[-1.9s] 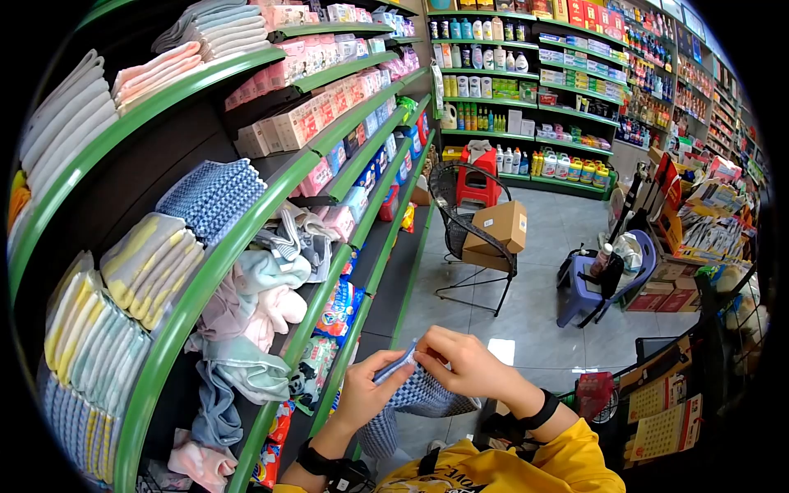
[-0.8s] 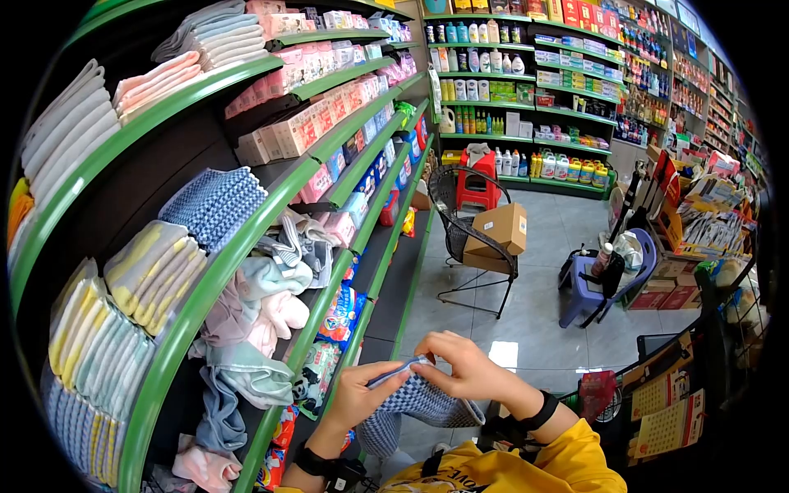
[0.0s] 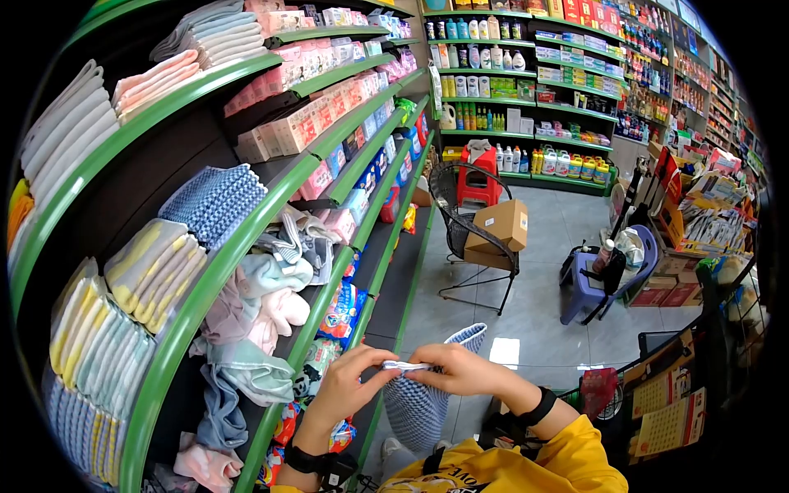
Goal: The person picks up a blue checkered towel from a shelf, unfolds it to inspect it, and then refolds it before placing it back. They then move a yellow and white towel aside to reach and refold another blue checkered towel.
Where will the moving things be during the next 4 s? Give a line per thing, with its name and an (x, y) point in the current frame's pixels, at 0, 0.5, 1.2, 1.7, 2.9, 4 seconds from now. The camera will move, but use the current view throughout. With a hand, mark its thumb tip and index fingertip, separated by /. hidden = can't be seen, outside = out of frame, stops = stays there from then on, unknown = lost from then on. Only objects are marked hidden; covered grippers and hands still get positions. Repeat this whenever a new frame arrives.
blue checkered towel: (417, 402) (404, 386) (410, 340) (409, 337) (411, 374) (404, 335)
left hand: (396, 368)/(391, 354) (337, 352)/(334, 342) (287, 339)/(286, 332) (284, 324)/(287, 322) (384, 331)/(399, 330) (371, 293)/(376, 292)
right hand: (412, 376)/(412, 366) (468, 361)/(468, 352) (516, 289)/(521, 288) (506, 262)/(510, 264) (406, 331)/(415, 330) (450, 349)/(452, 341)

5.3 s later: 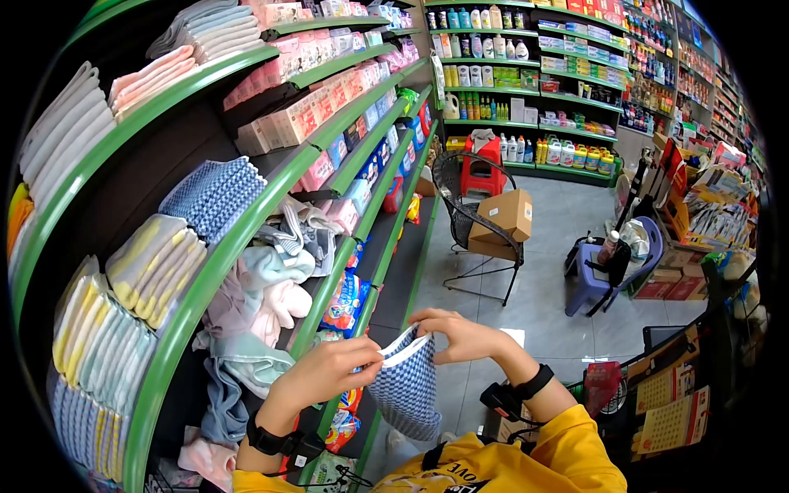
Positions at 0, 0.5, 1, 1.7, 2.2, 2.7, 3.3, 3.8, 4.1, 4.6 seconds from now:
blue checkered towel: (407, 382) (400, 365) (406, 349) (417, 346) (401, 344) (386, 331) (419, 336) (405, 338) (406, 349) (410, 336)
left hand: (377, 368)/(377, 359) (336, 363)/(337, 354) (337, 342)/(339, 335) (358, 336)/(352, 326) (332, 316)/(321, 294) (357, 377)/(359, 339) (376, 356)/(382, 332) (357, 340)/(365, 320) (354, 342)/(360, 319) (365, 341)/(371, 316)
right hand: (438, 356)/(422, 338) (459, 351)/(452, 334) (461, 318)/(457, 299) (471, 321)/(474, 297) (438, 315)/(428, 296) (404, 298)/(390, 284) (478, 280)/(449, 276) (448, 305)/(435, 304) (442, 334)/(431, 310) (447, 325)/(439, 296)

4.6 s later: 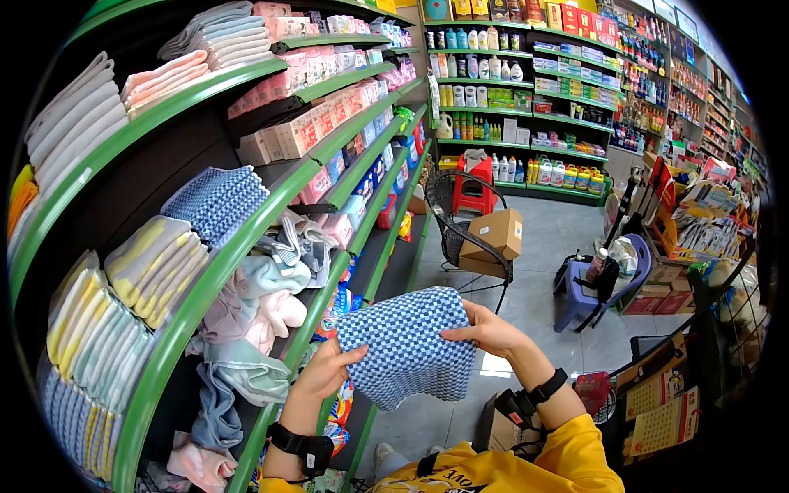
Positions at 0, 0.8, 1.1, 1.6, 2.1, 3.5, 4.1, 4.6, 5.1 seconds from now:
blue checkered towel: (407, 343) (417, 339) (416, 344) (414, 325) (415, 330) (410, 315) (426, 305) (426, 311) (423, 313)
left hand: (365, 347)/(369, 324) (373, 350)/(371, 323) (372, 347)/(369, 321) (350, 348)/(354, 333) (346, 330)/(339, 305) (424, 364)/(413, 316) (421, 366)/(427, 346) (382, 330)/(388, 338) (386, 340)/(392, 346)
right hand: (443, 332)/(435, 306) (452, 316)/(445, 295) (454, 322)/(444, 300) (476, 319)/(464, 306) (472, 301)/(442, 261) (437, 297)/(414, 296) (455, 284)/(431, 281) (466, 285)/(442, 282) (467, 285)/(443, 283)

